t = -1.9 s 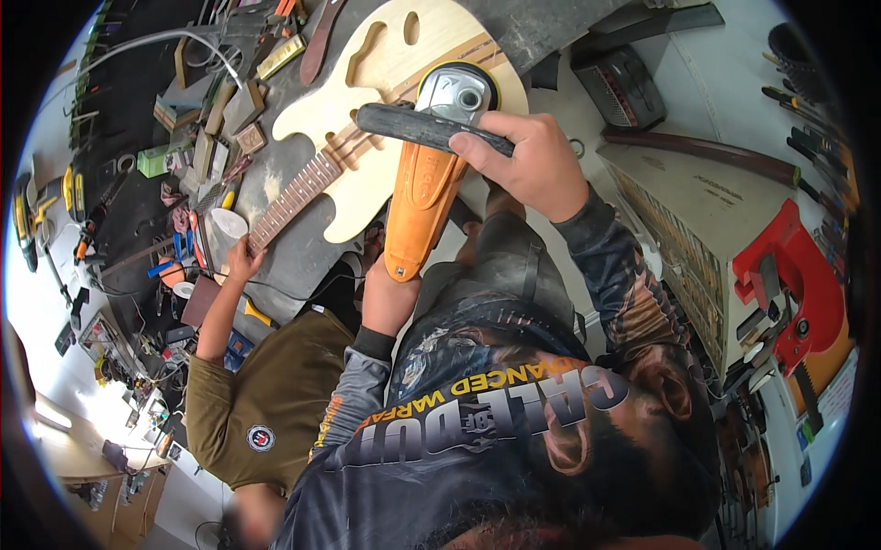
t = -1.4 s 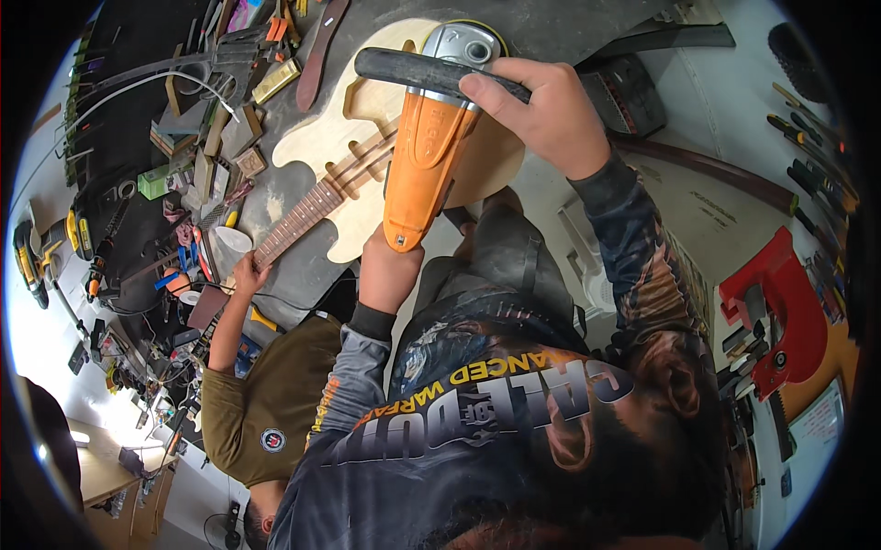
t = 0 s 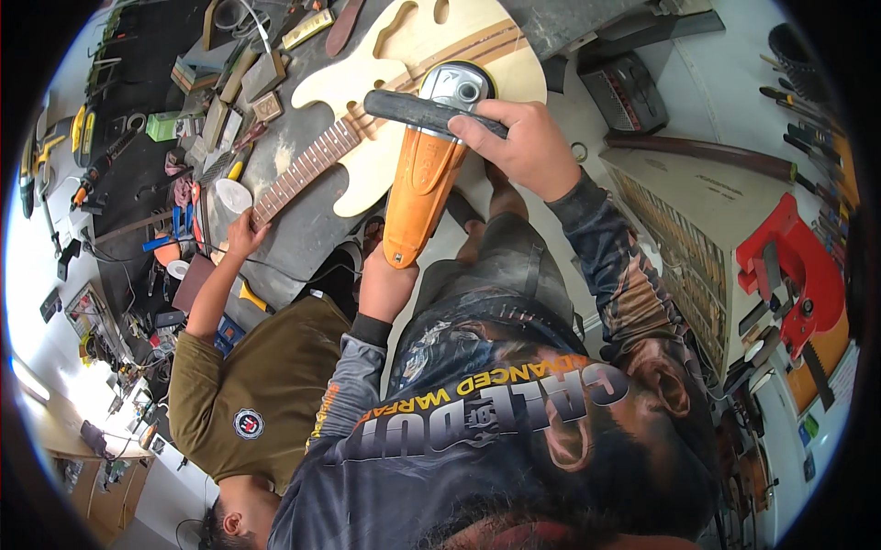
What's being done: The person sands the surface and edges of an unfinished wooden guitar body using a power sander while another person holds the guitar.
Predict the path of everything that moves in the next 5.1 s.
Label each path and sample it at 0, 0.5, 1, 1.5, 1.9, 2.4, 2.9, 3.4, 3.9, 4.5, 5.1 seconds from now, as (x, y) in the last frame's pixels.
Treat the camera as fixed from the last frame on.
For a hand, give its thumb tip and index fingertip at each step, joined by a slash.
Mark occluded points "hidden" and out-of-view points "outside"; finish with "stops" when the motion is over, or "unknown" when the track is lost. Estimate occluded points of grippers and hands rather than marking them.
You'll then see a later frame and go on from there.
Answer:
orange power sander with yellow pad: (435, 144) (428, 38) (434, 169) (454, 315) (443, 360) (476, 332) (519, 222) (513, 208) (512, 197) (518, 163) (522, 161)
left hand: (411, 256)/(407, 241) (411, 170)/(406, 158) (412, 291)/(405, 243) (439, 351)/(456, 304) (438, 390)/(454, 350) (474, 345)/(479, 299) (522, 309)/(499, 287) (505, 302)/(490, 294) (505, 293)/(489, 286) (511, 277)/(498, 268) (520, 275)/(505, 264)
right hand: (450, 122)/(477, 127) outside (447, 184)/(460, 166) (505, 116)/(513, 88) (490, 89)/(506, 50) (503, 333)/(510, 292) (546, 239)/(552, 215) (544, 210)/(559, 194) (547, 191)/(563, 180) (560, 139)/(573, 135) (567, 129)/(580, 126)

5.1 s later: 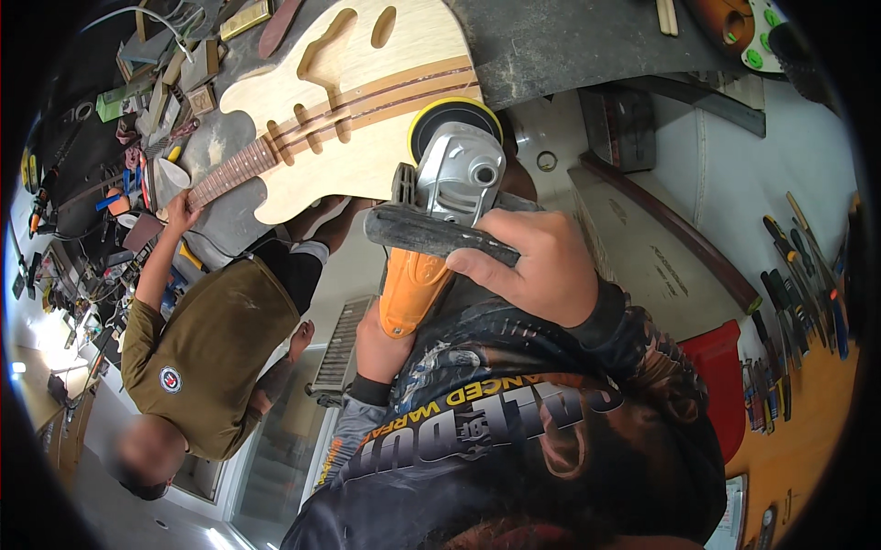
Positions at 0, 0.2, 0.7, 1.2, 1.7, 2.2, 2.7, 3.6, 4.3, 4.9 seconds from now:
orange power sander with yellow pad: (431, 224) (437, 210) (438, 208) (438, 217) (420, 250) (423, 241) (430, 231) (427, 232) (458, 262) (454, 260)
left hand: (412, 313)/(402, 299) (415, 307)/(405, 291) (417, 306)/(408, 287) (420, 306)/(411, 288) (407, 322)/(397, 310) (402, 315)/(393, 303) (404, 310)/(394, 298) (412, 307)/(400, 297) (436, 321)/(423, 312) (440, 319)/(425, 309)
right hand: (451, 257)/(484, 235) (460, 243)/(485, 218) (462, 239)/(488, 217) (461, 242)/(481, 215) (432, 294)/(463, 271) (437, 293)/(470, 270) (451, 284)/(476, 258) (454, 283)/(477, 254) (471, 307)/(496, 285) (458, 312)/(485, 287)

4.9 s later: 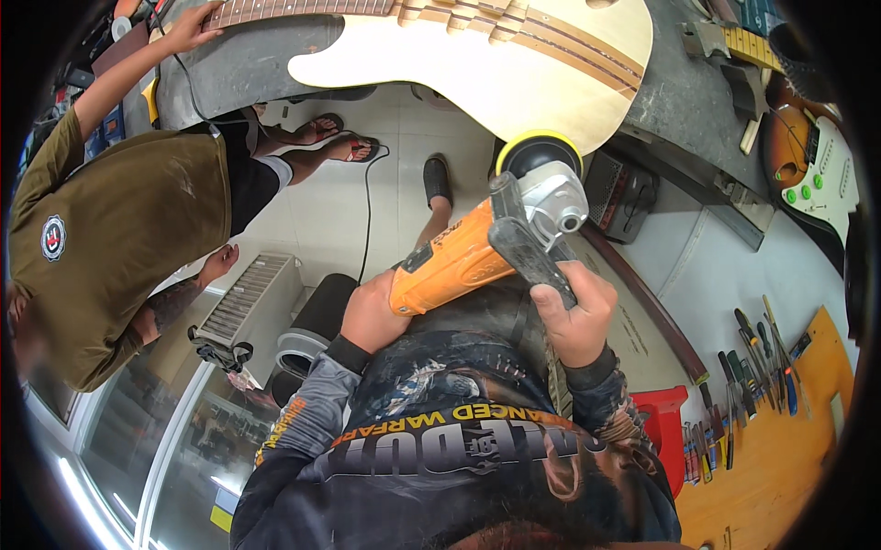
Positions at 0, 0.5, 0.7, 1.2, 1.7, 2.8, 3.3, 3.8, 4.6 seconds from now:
right hand: (518, 287)/(547, 271) (510, 290)/(543, 271) (504, 287)/(539, 268) (505, 291)/(537, 273) (504, 286)/(538, 266) (538, 278)/(562, 268) (521, 286)/(551, 270) (512, 287)/(543, 271) (505, 290)/(538, 273)

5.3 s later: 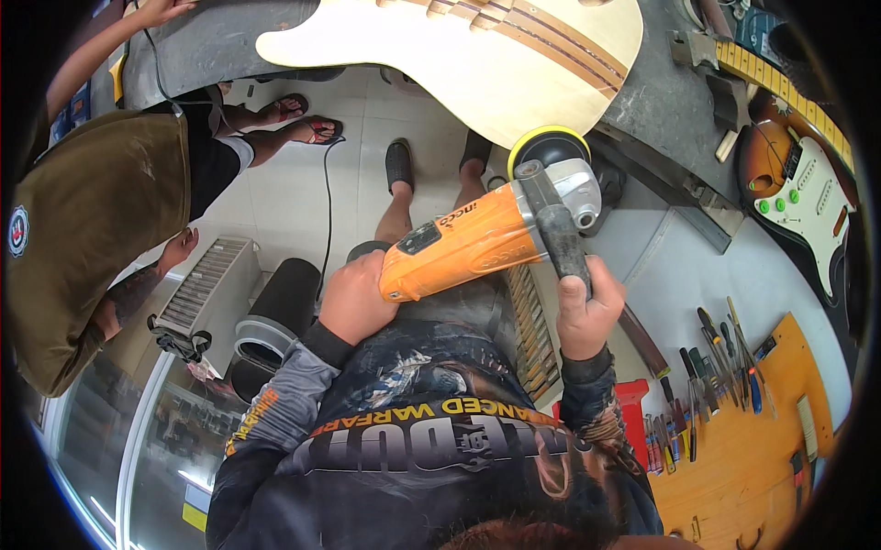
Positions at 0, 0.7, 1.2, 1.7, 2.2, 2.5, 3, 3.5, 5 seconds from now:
orange power sander with yellow pad: (502, 227) (456, 221) (441, 215) (446, 216) (422, 223) (443, 214) (471, 199) (479, 191) (479, 211)
left hand: (402, 280)/(385, 267) (375, 284)/(359, 270) (362, 282)/(351, 268) (362, 285)/(347, 270) (351, 291)/(339, 280) (360, 290)/(350, 275) (373, 282)/(364, 265) (376, 274)/(367, 259) (394, 294)/(380, 280)
right hand: (549, 272)/(563, 263) (486, 276)/(516, 257) (470, 275)/(503, 255) (484, 271)/(509, 250) (470, 277)/(500, 266) (482, 272)/(507, 251) (522, 254)/(540, 244) (532, 251)/(549, 230) (553, 258)/(565, 235)

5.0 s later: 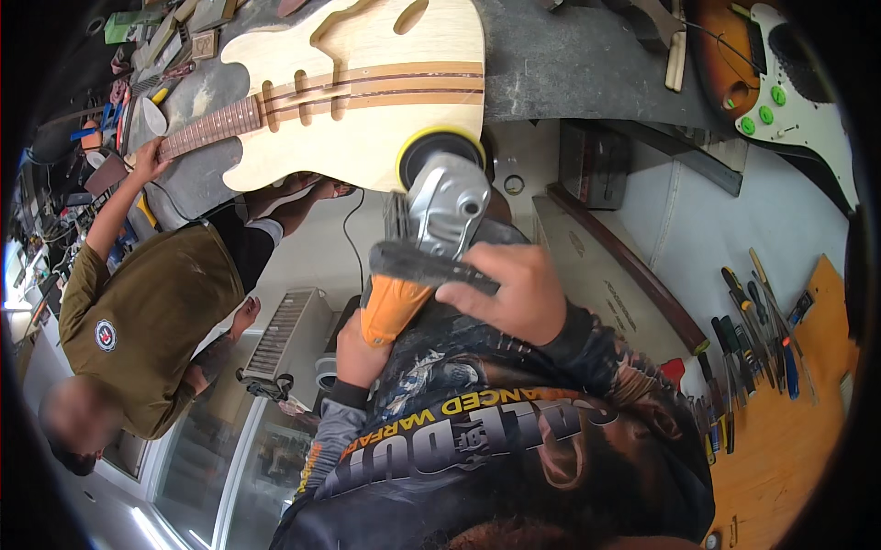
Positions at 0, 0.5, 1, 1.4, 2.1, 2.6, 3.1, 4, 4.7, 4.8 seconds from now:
orange power sander with yellow pad: (420, 249) (435, 217) (441, 230) (417, 261) (445, 254) (405, 256) (293, 216) (295, 190) (282, 196) (279, 192)
left hand: (391, 324)/(379, 316) (401, 311)/(389, 297) (404, 313)/(391, 302) (397, 328)/(384, 317) (413, 323)/(402, 312) (379, 326)/(371, 309) (240, 291)/(237, 270) (215, 246)/(211, 223) stops
right hand: (442, 289)/(463, 260) (462, 257)/(485, 230) (455, 270)/(480, 246) (424, 306)/(447, 279) (459, 294)/(486, 270) (411, 305)/(435, 275) (299, 297)/(342, 286) (308, 272)/(342, 268) (288, 278)/(319, 268) (285, 274)/(319, 267)

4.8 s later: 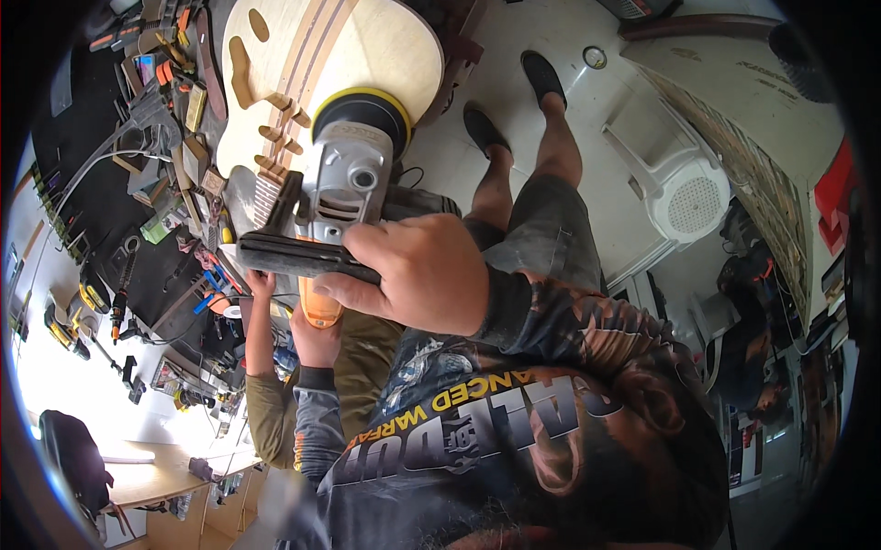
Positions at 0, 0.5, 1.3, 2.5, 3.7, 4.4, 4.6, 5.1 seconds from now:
orange power sander with yellow pad: (336, 220) (382, 234) (540, 140) (533, 156) (523, 172) (520, 182) (519, 184) (528, 181)
left hand: (338, 304)/(325, 291) (383, 314)/(369, 300) (564, 254)/(539, 250) (578, 246)/(555, 253) (565, 260)/(545, 267) stops
right hand: (324, 281)/(371, 253) (369, 303)/(417, 270) (585, 145)/(584, 117) (561, 166)/(548, 135) (546, 197)/(533, 164) (540, 211)/(530, 182) (542, 215)/(536, 185) (547, 216)/(538, 183)

